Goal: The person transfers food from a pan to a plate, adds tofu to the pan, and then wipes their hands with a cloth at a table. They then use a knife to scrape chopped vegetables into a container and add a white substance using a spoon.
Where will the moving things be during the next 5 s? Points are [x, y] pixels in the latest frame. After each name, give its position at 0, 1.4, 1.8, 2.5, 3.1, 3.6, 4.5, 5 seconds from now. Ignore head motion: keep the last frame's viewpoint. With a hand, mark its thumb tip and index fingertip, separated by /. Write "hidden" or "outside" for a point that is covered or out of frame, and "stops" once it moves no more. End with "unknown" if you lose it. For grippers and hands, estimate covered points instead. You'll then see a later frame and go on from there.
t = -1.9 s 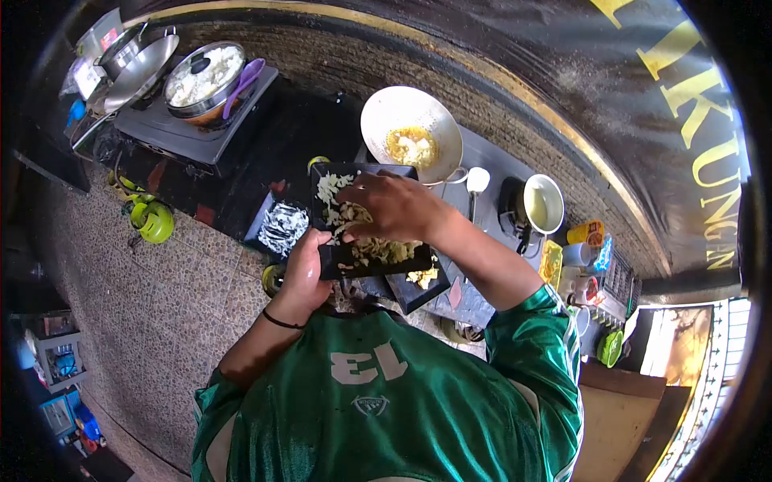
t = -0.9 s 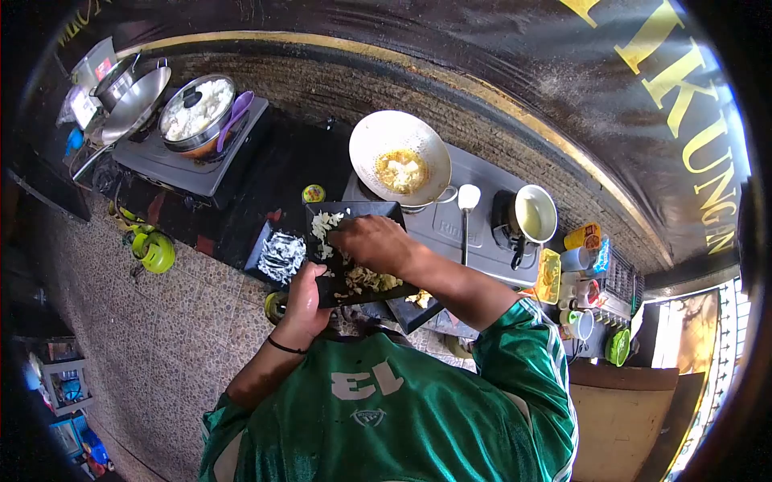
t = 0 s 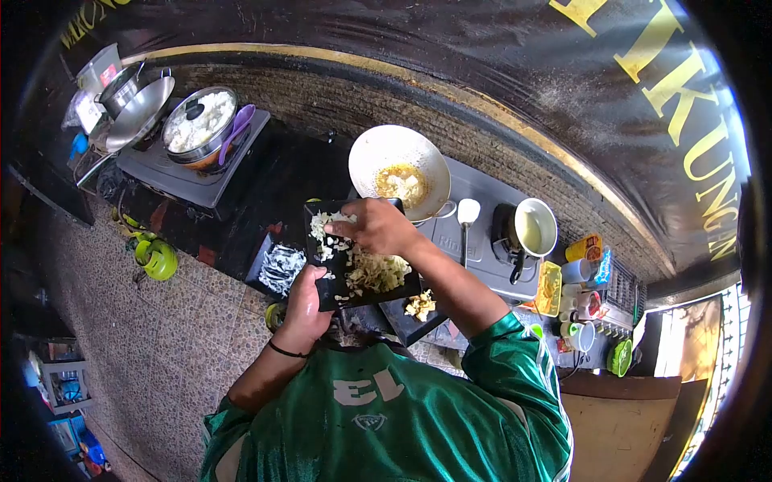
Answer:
black square plate of chopped vegetables: [358, 253] [356, 244] [323, 248] [294, 259] [296, 259] [294, 263] [302, 267] [310, 263]
left hand: [321, 266]/[337, 257] [317, 258]/[333, 249] [288, 269]/[303, 254] [263, 286]/[273, 272] [265, 284]/[275, 270] [264, 288]/[272, 274] [269, 293]/[278, 278] [279, 286]/[288, 270]
right hand: [336, 230]/[349, 224] [367, 153]/[381, 170] [408, 135]/[421, 151] [405, 157]/[401, 154] [405, 162]/[399, 157] [404, 159]/[400, 155] [410, 145]/[408, 146] [374, 172]/[371, 166]

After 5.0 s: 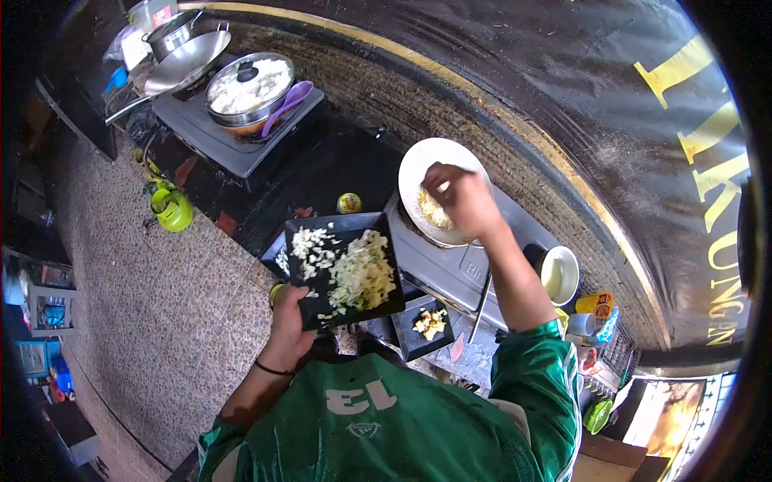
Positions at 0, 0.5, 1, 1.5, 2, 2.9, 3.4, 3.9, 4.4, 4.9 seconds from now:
black square plate of chopped vegetables: [343, 269] [384, 287] [377, 295] [382, 298] [380, 279] [320, 283] [338, 286] [365, 311] [376, 342] [343, 428]
left hand: [305, 286]/[317, 270] [339, 297]/[356, 287] [330, 298]/[351, 294] [341, 301]/[357, 298] [338, 287]/[357, 284] [280, 300]/[296, 287] [298, 299]/[313, 288] [325, 309]/[345, 310] [338, 347]/[356, 345] [316, 455]/[326, 442]
right hand: [432, 192]/[430, 186] [374, 270]/[353, 250] [368, 301]/[352, 269] [378, 288]/[371, 279] [441, 212]/[430, 205] [450, 178]/[449, 177] [392, 248]/[391, 229] [397, 336]/[399, 330] [392, 395]/[397, 388] [367, 467]/[368, 463]

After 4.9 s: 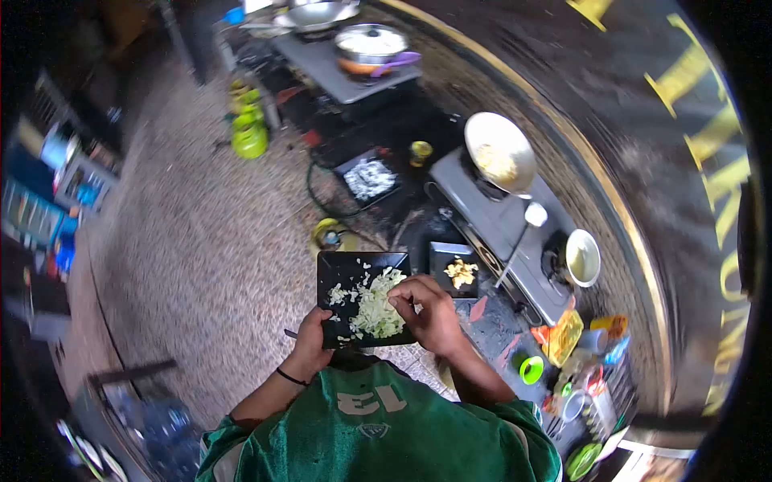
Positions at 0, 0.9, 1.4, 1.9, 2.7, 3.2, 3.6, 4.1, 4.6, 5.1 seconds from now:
black square plate of chopped vegetables: [365, 299] outside outside outside outside stops
left hand: [329, 308]/[345, 302] outside outside outside outside stops
right hand: [391, 305]/[395, 298] [151, 481]/[144, 480] [141, 481]/[139, 476] [136, 479]/[137, 476] [95, 445]/[93, 439] [86, 453]/[86, 451] [92, 454]/[90, 451] [93, 453]/[97, 452] unknown

